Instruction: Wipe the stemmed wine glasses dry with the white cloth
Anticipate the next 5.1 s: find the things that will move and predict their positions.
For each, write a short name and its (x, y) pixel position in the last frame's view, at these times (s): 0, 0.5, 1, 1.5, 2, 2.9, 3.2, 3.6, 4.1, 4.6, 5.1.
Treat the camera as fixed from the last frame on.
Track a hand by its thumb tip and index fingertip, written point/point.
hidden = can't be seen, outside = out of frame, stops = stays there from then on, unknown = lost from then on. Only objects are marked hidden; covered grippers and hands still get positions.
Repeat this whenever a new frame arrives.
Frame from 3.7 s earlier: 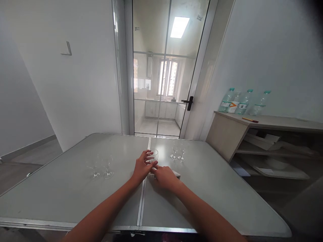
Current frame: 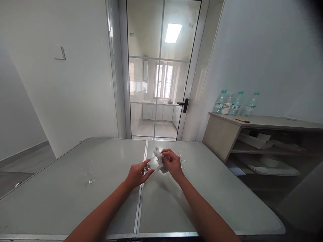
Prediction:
white cloth: (158, 161) (157, 164) (160, 170) (158, 178) (156, 167) (159, 167) (158, 166) (157, 170) (158, 166) (164, 158) (163, 168)
clear stemmed wine glass: (152, 165) (151, 164) (153, 169) (150, 175) (152, 168) (153, 166) (153, 166) (150, 171) (152, 168) (153, 161) (154, 169)
left hand: (152, 170)/(151, 161) (150, 170)/(150, 161) (155, 170)/(155, 169) (151, 171)/(146, 179) (151, 169)/(153, 170) (152, 165)/(154, 165) (150, 169)/(153, 162) (152, 171)/(148, 176) (152, 165)/(151, 173) (151, 166)/(151, 158) (154, 175)/(155, 168)
right hand: (162, 156)/(161, 156) (162, 170)/(156, 158) (157, 167)/(153, 159) (157, 180)/(151, 165) (158, 160)/(155, 157) (156, 169)/(156, 157) (159, 158)/(158, 156) (156, 173)/(153, 157) (158, 168)/(155, 155) (166, 152)/(168, 150) (164, 170)/(157, 161)

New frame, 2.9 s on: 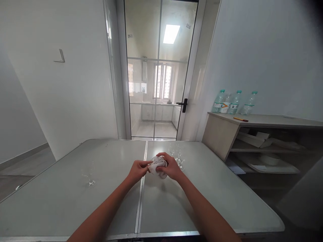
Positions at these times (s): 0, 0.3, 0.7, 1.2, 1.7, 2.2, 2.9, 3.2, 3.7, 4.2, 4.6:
white cloth: (159, 167) (158, 166) (158, 171) (159, 166) (164, 158) (163, 168) (163, 172) (164, 166) (163, 166) (167, 161) (156, 177)
clear stemmed wine glass: (153, 167) (153, 166) (150, 172) (152, 168) (153, 162) (154, 169) (156, 170) (158, 170) (157, 169) (151, 158) (154, 169)
left hand: (152, 166)/(154, 165) (150, 169)/(153, 162) (153, 171)/(148, 176) (152, 165)/(151, 173) (152, 167)/(151, 159) (154, 175)/(155, 168) (153, 172)/(157, 165) (157, 172)/(157, 174) (157, 173)/(157, 171) (150, 163)/(149, 158) (151, 170)/(155, 168)
right hand: (156, 169)/(157, 158) (159, 158)/(158, 156) (156, 173)/(154, 157) (158, 168)/(155, 156) (166, 152)/(168, 150) (164, 170)/(157, 161) (160, 171)/(161, 175) (161, 169)/(159, 165) (163, 167)/(162, 167) (165, 155)/(162, 156) (156, 173)/(150, 166)

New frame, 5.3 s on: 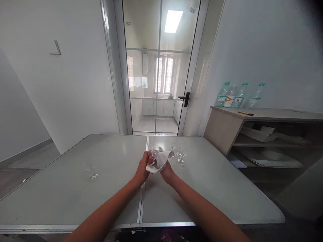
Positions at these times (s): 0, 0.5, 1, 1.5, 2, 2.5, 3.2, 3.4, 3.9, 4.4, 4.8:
white cloth: (159, 161) (155, 171) (152, 174) (158, 164) (153, 164) (156, 164) (159, 169) (157, 166) (156, 169) (170, 183) (175, 175)
clear stemmed wine glass: (155, 154) (157, 154) (148, 156) (150, 157) (149, 158) (150, 159) (151, 160) (151, 160) (152, 160) (146, 156) (150, 159)
left hand: (152, 158)/(153, 155) (152, 155)/(154, 150) (151, 155)/(147, 146) (152, 158)/(148, 146) (151, 157)/(145, 145) (151, 158)/(147, 145) (154, 163)/(147, 150) (155, 165)/(148, 152) (155, 165)/(150, 151) (150, 156)/(144, 145) (154, 160)/(149, 149)
right hand: (155, 157)/(152, 155) (154, 161)/(154, 159) (150, 167)/(150, 168) (159, 160)/(158, 156) (151, 161)/(152, 164) (154, 158)/(155, 161) (155, 158)/(156, 158) (156, 158)/(156, 155) (154, 160)/(154, 157) (156, 169)/(152, 166) (156, 178)/(148, 170)

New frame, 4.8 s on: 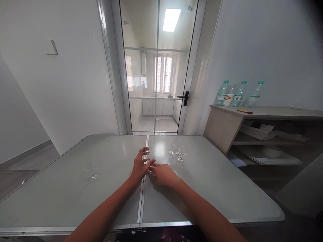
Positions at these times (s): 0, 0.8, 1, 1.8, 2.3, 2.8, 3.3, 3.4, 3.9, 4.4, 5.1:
white cloth: (175, 174) (180, 177) (179, 177) (174, 175) (167, 174) (158, 173) (163, 166) (160, 160) (151, 155) (153, 158) (152, 163)
clear stemmed wine glass: (149, 159) (161, 155) (165, 153) (173, 154) (173, 154) (175, 156) stops
clear stemmed wine glass: (92, 170) (92, 170) (92, 170) (92, 170) (92, 170) (92, 162) (149, 153) (149, 157) (144, 158) (145, 160) (146, 165)
left hand: (154, 159)/(149, 148) (155, 159)/(149, 148) (150, 154)/(146, 147) (86, 165)/(66, 161) (102, 163)/(67, 163) (102, 157)/(91, 156) (149, 158)/(148, 146) (151, 164)/(151, 151) (151, 163)/(148, 151) (149, 163)/(148, 152) (149, 166)/(152, 157)
right hand: (156, 177)/(148, 170) (162, 174)/(158, 167) (166, 170)/(163, 165) (172, 167)/(171, 162) (172, 166)/(170, 163) (151, 160)/(152, 166) (162, 154)/(158, 154) (163, 155)/(158, 149) (155, 160)/(149, 153) (155, 161)/(153, 156) (156, 167)/(150, 163)

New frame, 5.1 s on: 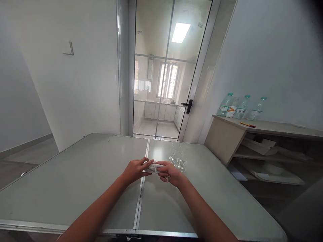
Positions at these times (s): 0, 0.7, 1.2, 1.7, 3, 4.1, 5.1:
white cloth: (153, 167) (151, 168) (154, 164) (151, 168) (156, 170) (157, 164) (157, 154)
clear stemmed wine glass: (148, 168) (147, 167) (149, 165) (148, 170) (147, 175) (151, 168) (153, 161)
left hand: (149, 170)/(153, 161) (148, 170)/(152, 158) (149, 167)/(153, 158) (153, 176)/(154, 165) (152, 166)/(155, 175) (154, 174)/(150, 177) (149, 159)/(152, 165)
right hand: (157, 172)/(151, 166) (159, 171)/(149, 164) (160, 166)/(156, 164) (165, 172)/(152, 175) (157, 175)/(158, 173) (159, 168)/(155, 161) (156, 167)/(148, 160)

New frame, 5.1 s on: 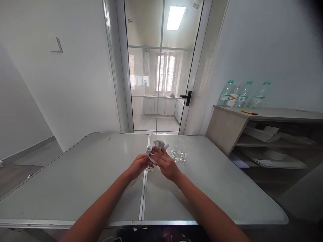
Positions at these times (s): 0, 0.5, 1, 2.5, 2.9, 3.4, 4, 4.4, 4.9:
white cloth: (156, 149) (145, 174) (159, 158) (157, 174) (153, 158) (154, 157) (160, 164) (158, 165) (161, 183)
clear stemmed wine glass: (152, 156) (148, 161) (151, 154) (152, 159) (150, 155) (148, 152) (153, 160) (148, 154) (150, 155)
left hand: (149, 155)/(153, 160) (147, 152)/(152, 153) (151, 155)/(151, 147) (146, 155)/(152, 150) (147, 154)/(149, 146) (147, 156)/(147, 146) (152, 164)/(151, 150) (147, 158)/(147, 146) (152, 158)/(148, 147)
right hand: (157, 162)/(148, 156) (149, 173)/(146, 175) (162, 152)/(159, 146) (153, 165)/(151, 167) (152, 160)/(153, 162) (155, 159)/(157, 163) (156, 157)/(158, 158) (154, 159)/(156, 160) (153, 169)/(149, 162)

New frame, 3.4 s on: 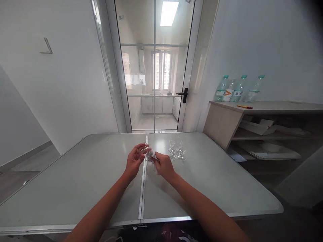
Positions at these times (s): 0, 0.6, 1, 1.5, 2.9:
white cloth: (151, 156) (158, 163) (156, 164) (159, 182) (185, 174)
clear stemmed wine glass: (145, 152) (150, 159) (144, 154) (147, 154) (177, 155)
left hand: (144, 156)/(144, 145) (150, 163)/(148, 149) (144, 158)/(143, 145) (149, 157)/(145, 147) (154, 159)/(156, 161)
right hand: (153, 158)/(154, 162) (154, 156)/(155, 157) (152, 159)/(154, 159) (151, 168)/(147, 161) (179, 161)/(178, 162)

